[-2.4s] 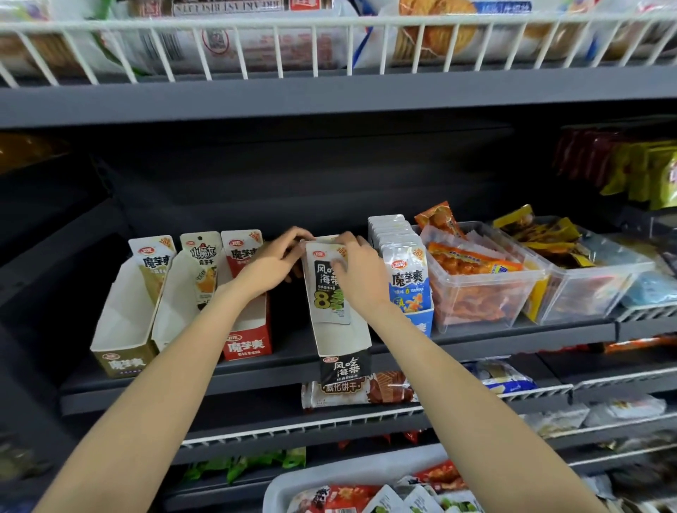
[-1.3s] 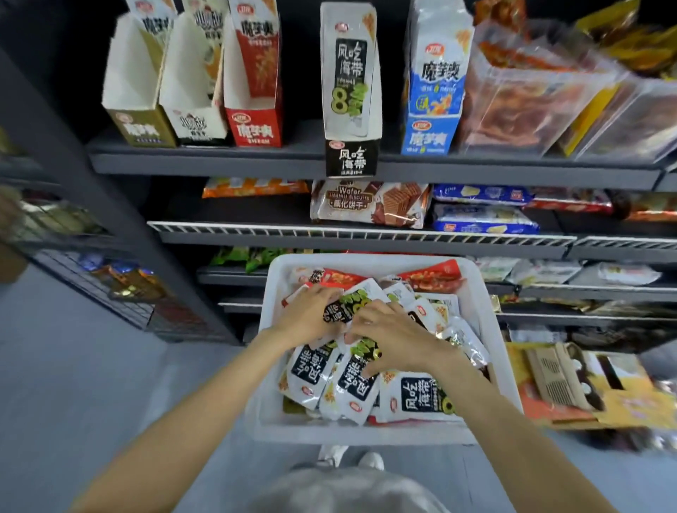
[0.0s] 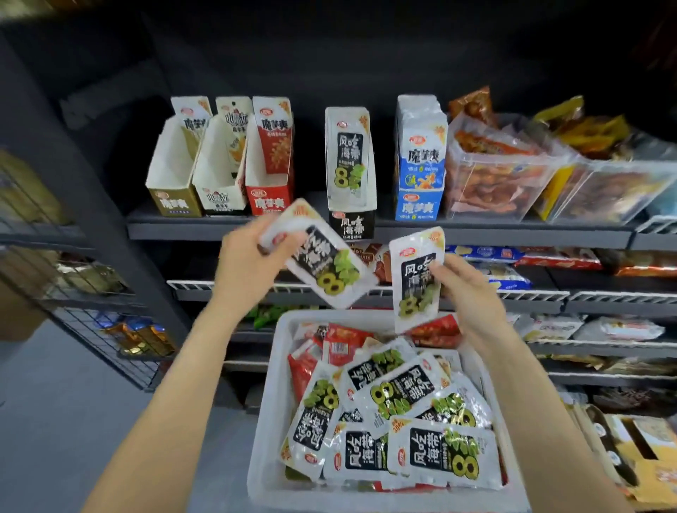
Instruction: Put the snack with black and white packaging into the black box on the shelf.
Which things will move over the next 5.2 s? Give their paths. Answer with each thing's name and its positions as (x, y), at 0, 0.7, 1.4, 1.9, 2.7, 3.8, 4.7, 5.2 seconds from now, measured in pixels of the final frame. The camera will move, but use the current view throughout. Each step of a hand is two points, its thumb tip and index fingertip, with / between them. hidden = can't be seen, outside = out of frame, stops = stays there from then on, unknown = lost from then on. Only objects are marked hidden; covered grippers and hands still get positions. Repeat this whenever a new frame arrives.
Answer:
black and white kelp snack packet: (320, 254) (341, 104) hidden hidden hidden hidden hidden hidden
black and white kelp snack packet: (417, 278) (378, 114) (360, 151) (361, 161) (361, 161) (361, 161) hidden hidden
black and white kelp snack packet: (376, 366) (376, 366) (376, 366) (376, 366) (376, 366) (337, 268) (357, 168) hidden
black and white kelp snack packet: (402, 390) (402, 390) (402, 390) (402, 390) (402, 390) (422, 274) (383, 112) (362, 162)
left hand: (299, 232)/(300, 233) (337, 85)/(329, 76) (342, 120)/(350, 107) (332, 119)/(336, 87) (353, 364)/(350, 335) (325, 251)/(326, 243) (342, 126)/(342, 121) (349, 138)/(337, 103)
right hand: (429, 263)/(418, 266) (403, 109)/(403, 94) (380, 126)/(388, 125) (388, 132)/(395, 104) (400, 380)/(394, 343) (427, 258)/(432, 267) (401, 109)/(401, 106) (382, 138)/(392, 116)

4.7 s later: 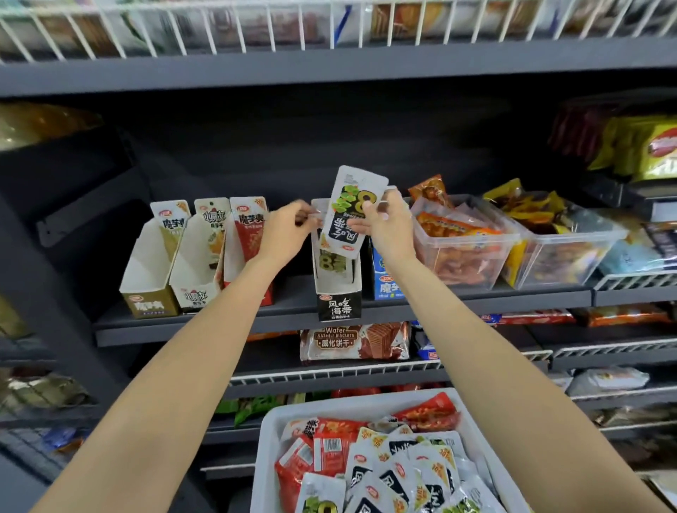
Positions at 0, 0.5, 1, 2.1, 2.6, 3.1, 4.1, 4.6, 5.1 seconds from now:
black and white kelp snack packet: (351, 209) (337, 248) (337, 251) (337, 251) (337, 251) (337, 251) (337, 251) hidden hidden
black and white kelp snack packet: (319, 497) (319, 497) (319, 497) (319, 497) outside outside outside (329, 227) (333, 225)
black and white kelp snack packet: outside outside outside outside (355, 500) (379, 465) (426, 410) (387, 277) (374, 201)
left hand: (315, 218)/(315, 214) (322, 228)/(309, 198) (313, 283)/(317, 281) outside/(323, 460) outside/(318, 480) (312, 481)/(308, 429) (329, 440)/(343, 420) (321, 231)/(316, 214) (325, 236)/(325, 222)
right hand: (367, 204)/(367, 201) (353, 226)/(360, 206) (372, 315)/(366, 308) (371, 485)/(371, 437) (359, 503)/(351, 450) (390, 476)/(381, 423) (423, 353)/(422, 351) (409, 230)/(410, 227) (399, 190)/(401, 183)

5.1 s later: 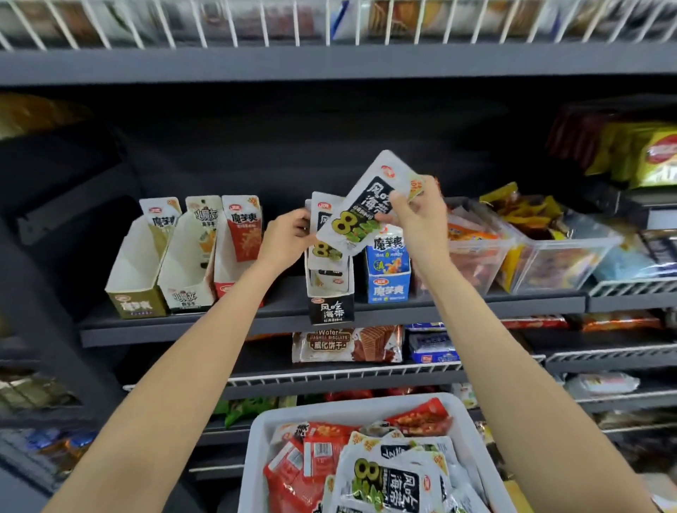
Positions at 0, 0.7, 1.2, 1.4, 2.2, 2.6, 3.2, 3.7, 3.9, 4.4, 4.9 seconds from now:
black and white kelp snack packet: (368, 204) (325, 251) (329, 270) (329, 270) (329, 270) (329, 270) (329, 270) hidden hidden hidden hidden
black and white kelp snack packet: hidden hidden hidden hidden (333, 470) (309, 422) (307, 222) (328, 257) (330, 266) hidden hidden
black and white kelp snack packet: (389, 483) (389, 483) (389, 483) (389, 483) (409, 449) (403, 406) (392, 262) (369, 214) (353, 206) (330, 254) (330, 271)
left hand: (319, 238)/(319, 223) (303, 238)/(296, 215) (312, 381)/(317, 375) (323, 465)/(322, 436) (339, 487)/(322, 426) (310, 415)/(303, 401) (305, 225)/(287, 205) (326, 254)/(316, 222) (316, 242)/(305, 221) (315, 248)/(305, 217) (308, 323)/(316, 319)
right hand: (394, 193)/(397, 186) (346, 233)/(343, 214) (358, 413)/(355, 398) (366, 511)/(361, 440) (436, 462)/(429, 422) (419, 382)/(416, 381) (415, 243)/(415, 229) (389, 199)/(394, 197) (374, 189)/(378, 188) (346, 232)/(344, 210) (359, 335)/(356, 331)

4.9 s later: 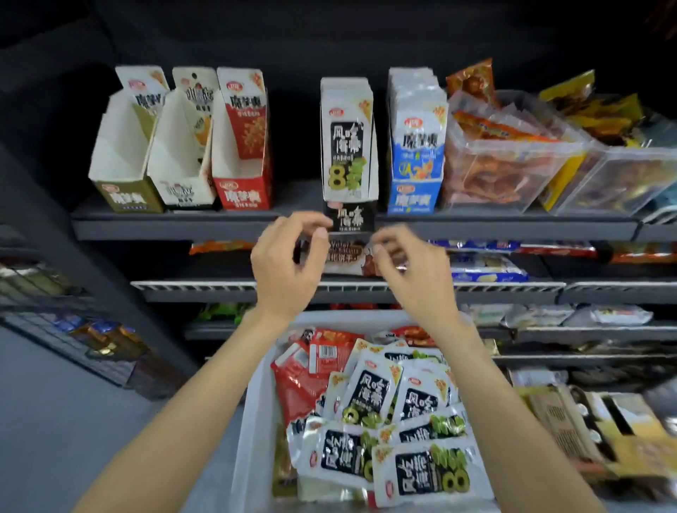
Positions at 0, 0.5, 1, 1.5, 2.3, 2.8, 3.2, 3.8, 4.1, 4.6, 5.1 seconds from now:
black and white kelp snack packet: (338, 452) (338, 452) (349, 404) (307, 344) (333, 88) (349, 155) hidden hidden hidden hidden hidden
black and white kelp snack packet: (369, 388) (369, 388) (379, 355) (413, 318) (451, 93) (382, 78) (352, 146) (356, 157) stops
black and white kelp snack packet: hidden hidden hidden (371, 376) (371, 376) (371, 376) (371, 376) (371, 376) (371, 376) (375, 375) (356, 363)
left hand: (321, 223)/(330, 220) (351, 456)/(349, 405) (334, 403)/(303, 355) (297, 318)/(294, 313) (324, 55)/(319, 49) (328, 123)/(331, 107) (327, 106)/(326, 92) (307, 181)/(317, 188) (349, 346)/(346, 330) (376, 383)/(344, 340) (351, 362)/(331, 329)
right hand: (378, 243)/(374, 239) (360, 401)/(363, 334) (387, 357)/(398, 325) (423, 293)/(427, 299) (494, 75)/(493, 53) (417, 55)/(422, 50) (371, 110)/(379, 94) (373, 231)/(368, 225) (380, 362)/(375, 341) (398, 393)/(401, 349) (423, 356)/(426, 355)

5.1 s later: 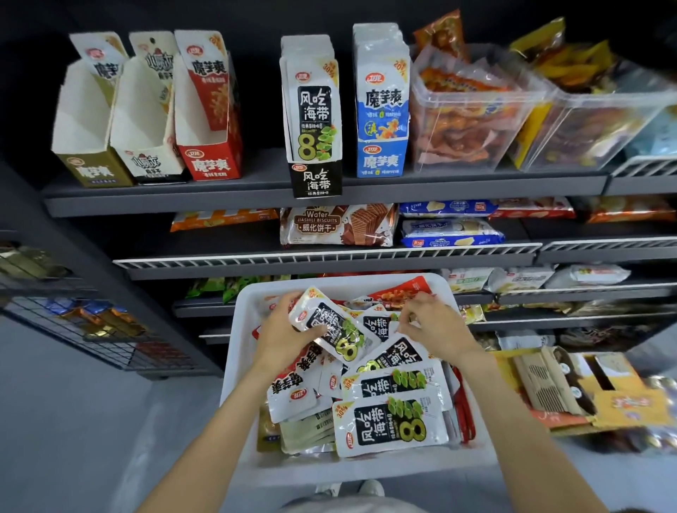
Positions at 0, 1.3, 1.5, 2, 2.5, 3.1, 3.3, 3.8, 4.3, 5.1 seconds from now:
black and white kelp snack packet: (333, 326) (246, 62) (275, 49) (310, 129) hidden hidden hidden hidden hidden hidden
black and white kelp snack packet: hidden (420, 108) (427, 58) (342, 45) (315, 122) stops
black and white kelp snack packet: (388, 422) (388, 422) (388, 422) (388, 422) (388, 422) (388, 422) (388, 422) (377, 421) (337, 355) (248, 30)
black and white kelp snack packet: hidden hidden hidden hidden hidden hidden hidden (381, 364) (400, 345) (409, 126)
left hand: (328, 325)/(308, 295) (230, 48)/(213, 23) (259, 31)/(249, 14) (288, 96)/(291, 80) (286, 92)/(284, 64) (299, 266)/(304, 262) (325, 350)/(325, 322) (357, 408)/(354, 355) (314, 338)/(313, 326) (234, 31)/(235, 42)
right hand: (398, 317)/(401, 316) (458, 107)/(452, 92) (474, 62)/(484, 45) (367, 21)/outside (326, 91)/(333, 59) (372, 306)/(366, 294) (371, 385)/(368, 351) (379, 379)/(372, 364) (394, 322)/(395, 321) (428, 125)/(452, 89)

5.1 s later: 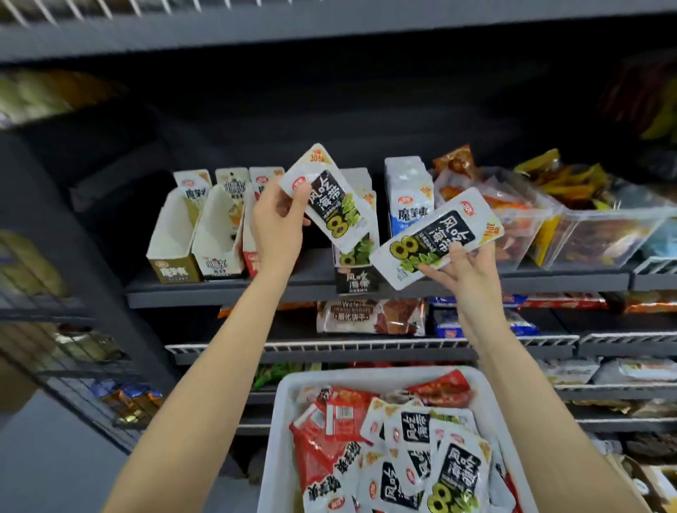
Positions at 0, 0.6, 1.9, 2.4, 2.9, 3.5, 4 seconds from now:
black and white kelp snack packet: (326, 198) (347, 241) hidden hidden hidden hidden hidden
black and white kelp snack packet: (437, 239) (368, 202) (352, 230) stops
black and white kelp snack packet: (410, 426) (410, 426) (410, 426) (412, 414) (375, 414) (338, 268) (346, 229)
black and white kelp snack packet: (457, 473) (457, 473) (457, 473) (450, 500) (439, 464) (445, 340) (427, 192)
left hand: (304, 182)/(303, 188) (336, 210)/(334, 203) (386, 449)/(378, 417) (397, 433)/(383, 397) (353, 414)/(349, 400) (327, 236)/(324, 235) (346, 196)/(338, 194)
right hand: (454, 242)/(471, 214) (383, 199)/(384, 198) (443, 459)/(458, 416) (434, 481)/(452, 420) (441, 445)/(453, 422) (452, 310)/(465, 293) (459, 192)/(471, 187)

